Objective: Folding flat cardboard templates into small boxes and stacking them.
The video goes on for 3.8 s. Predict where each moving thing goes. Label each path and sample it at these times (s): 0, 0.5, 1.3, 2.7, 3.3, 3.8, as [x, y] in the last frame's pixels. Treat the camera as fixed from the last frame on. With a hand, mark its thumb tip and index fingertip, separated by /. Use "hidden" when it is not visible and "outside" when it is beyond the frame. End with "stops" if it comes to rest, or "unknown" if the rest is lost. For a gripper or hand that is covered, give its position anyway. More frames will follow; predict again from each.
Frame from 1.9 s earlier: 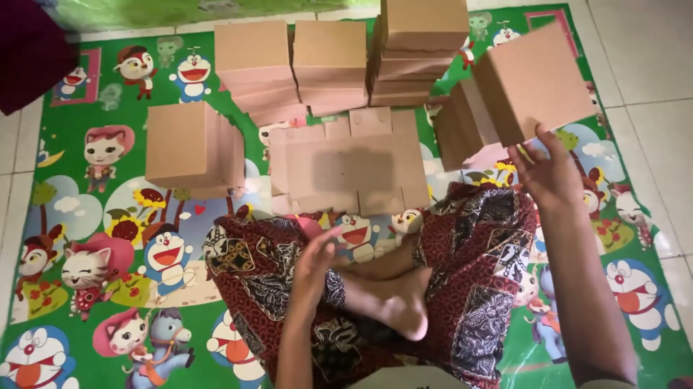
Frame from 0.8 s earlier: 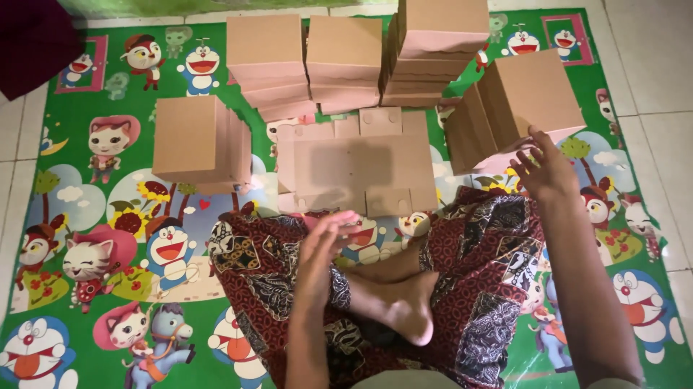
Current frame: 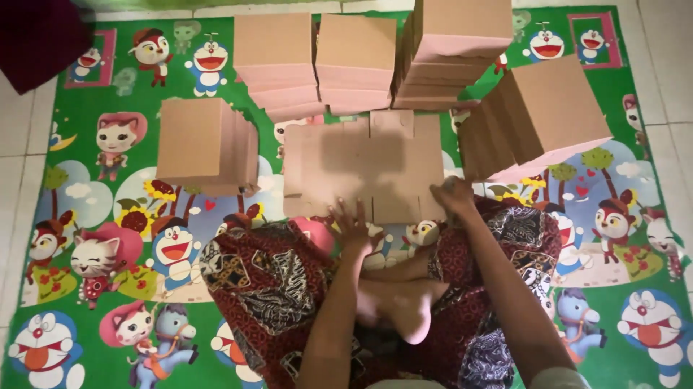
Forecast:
die-cut cardboard box template: [363, 169] [353, 167] [353, 165] [338, 170] [334, 169] [339, 171]
left hand: [386, 230]/[359, 200] [371, 229]/[362, 197] [372, 229]/[363, 197] [343, 231]/[323, 205] [339, 221]/[325, 202] [306, 133]/[271, 132]
right hand: [429, 189]/[443, 190] [402, 204]/[401, 190] [402, 188]/[399, 167] [369, 189]/[380, 165] [351, 193]/[355, 164] [341, 212]/[339, 191]

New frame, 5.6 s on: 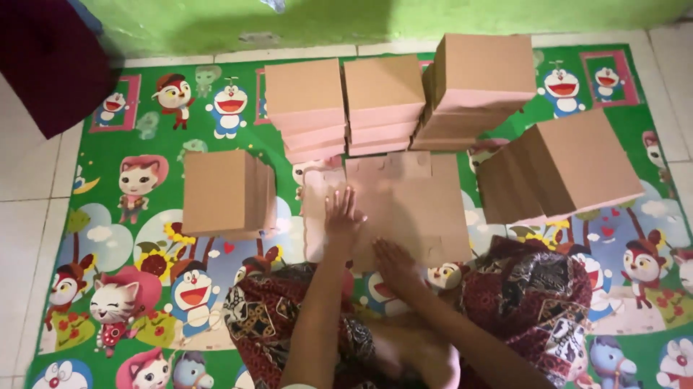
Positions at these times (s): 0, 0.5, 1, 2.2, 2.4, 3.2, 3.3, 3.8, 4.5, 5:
die-cut cardboard box template: [352, 212] [360, 206] [362, 212] [374, 212] [376, 215] [373, 216] [374, 216] [390, 217] [393, 216] [398, 213]
left hand: [367, 216]/[355, 189] [365, 214]/[353, 193] [324, 220]/[309, 207] [321, 227]/[331, 197] [321, 210]/[325, 182] [332, 240]/[313, 235] [331, 240]/[316, 237] [385, 233]/[375, 214] [392, 217]/[387, 196] [391, 251]/[380, 229]
right hand: [377, 260]/[374, 239] [379, 192]/[375, 178] [360, 265]/[356, 248] [428, 251]/[414, 219] [428, 256]/[412, 224] [424, 253]/[409, 228] [423, 255]/[408, 227] [421, 258]/[407, 225] [425, 249]/[403, 222] [427, 247]/[408, 221]

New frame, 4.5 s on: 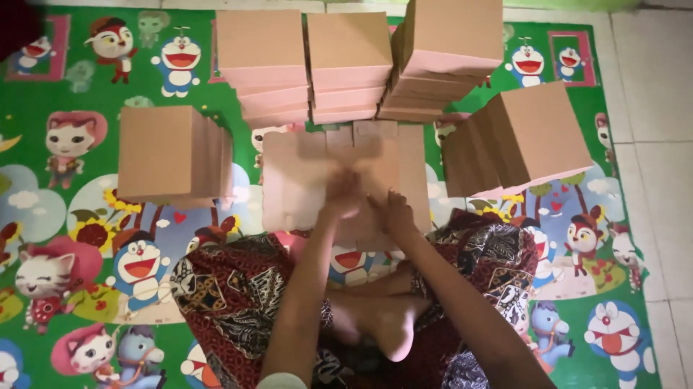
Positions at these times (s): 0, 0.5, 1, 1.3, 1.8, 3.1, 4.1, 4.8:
die-cut cardboard box template: [360, 189] [365, 186] [359, 189] [354, 190] [327, 188] [326, 180] stops
left hand: [359, 189]/[355, 169] [355, 224]/[345, 202] [360, 252]/[342, 231] [349, 240]/[336, 209] [278, 229]/[269, 232] [333, 232]/[340, 196] [342, 192]/[335, 181] [363, 216]/[369, 196]
right hand: [389, 222]/[369, 195] [391, 221]/[374, 195] [374, 250]/[376, 200] [380, 252]/[379, 203] [402, 238]/[399, 213] [391, 217]/[407, 198] [382, 226]/[387, 218] [373, 219]/[379, 215]

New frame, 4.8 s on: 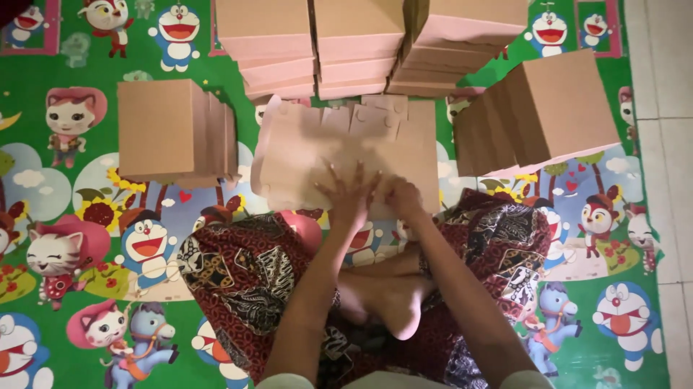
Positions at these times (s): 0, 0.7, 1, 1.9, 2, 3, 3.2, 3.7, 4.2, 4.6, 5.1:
left hand: [373, 195]/[379, 174] [366, 198]/[374, 177] [365, 202]/[364, 173] [273, 213]/[285, 181] [263, 197]/[274, 173] [262, 195]/[256, 191] [262, 197]/[263, 193] [267, 198]/[266, 195] [260, 206]/[262, 203] [266, 205]/[263, 198] [361, 131]/[364, 122]
right hand: [383, 198]/[389, 194] [372, 196]/[385, 193] [368, 193]/[374, 191] [367, 189]/[376, 189] [331, 215]/[331, 205] [314, 196]/[314, 182] [295, 198]/[297, 193] [284, 202]/[280, 195] [278, 210]/[268, 203] [391, 155]/[390, 129] [409, 160]/[395, 113]

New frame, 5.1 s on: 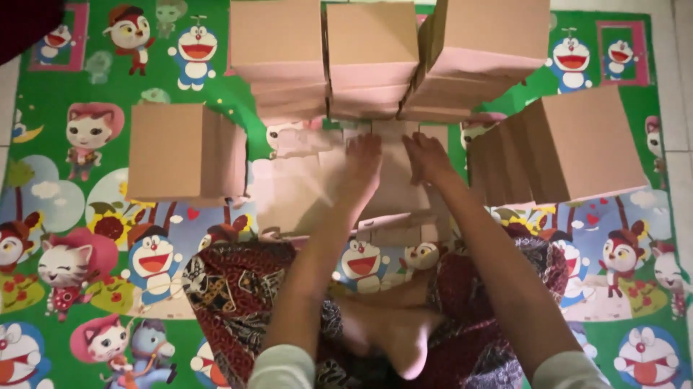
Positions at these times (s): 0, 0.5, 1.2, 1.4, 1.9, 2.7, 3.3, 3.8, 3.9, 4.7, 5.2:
left hand: [370, 158]/[373, 149] [379, 181]/[377, 164] [371, 198]/[375, 184] [369, 195]/[375, 180] [366, 193]/[375, 172] [372, 189]/[375, 168] [332, 169]/[317, 148] [336, 213]/[333, 176] [331, 217]/[335, 177] [336, 201]/[335, 164] [334, 197]/[329, 166]
right hand: [418, 187]/[405, 139] [412, 183]/[410, 141] [398, 177]/[389, 164] [403, 179]/[395, 163] [407, 180]/[391, 166] [396, 189]/[385, 162] [395, 186]/[381, 168] [394, 189]/[379, 166] [395, 189]/[379, 166] [384, 188]/[379, 165] [386, 190]/[381, 164]

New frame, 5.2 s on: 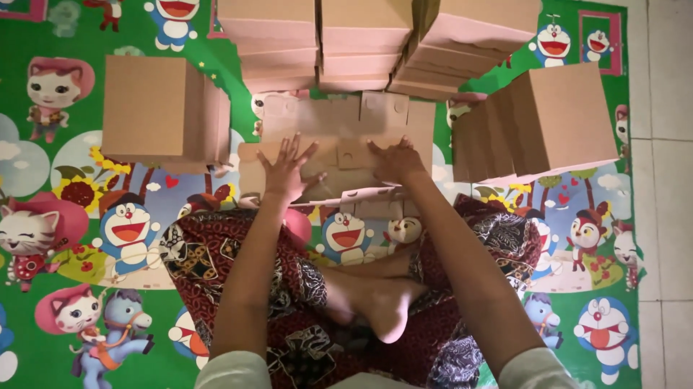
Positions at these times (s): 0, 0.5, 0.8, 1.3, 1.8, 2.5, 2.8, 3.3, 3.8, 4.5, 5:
die-cut cardboard box template: [325, 171] [326, 169] [330, 170] [316, 174] [330, 176] [341, 202] [339, 205] [349, 203] [404, 148] [299, 196] [315, 188]
left hand: [324, 177]/[319, 144] [314, 162]/[298, 135] [308, 155]/[283, 127] [391, 170]/[382, 144] [413, 184]/[416, 187] [379, 227]/[375, 219] [373, 227]/[372, 220] [386, 229]/[384, 217] [453, 227]/[457, 216] [379, 241]/[372, 229] [379, 221]/[376, 210]
right hand: [376, 171]/[372, 145] [375, 172]/[373, 144] [375, 164]/[376, 142] [374, 189]/[388, 205] [387, 214]/[390, 209] [395, 223]/[396, 221] [390, 226]/[392, 225] [394, 233]/[399, 227] [432, 220]/[430, 222] [368, 202]/[365, 175] [382, 167]/[386, 154]

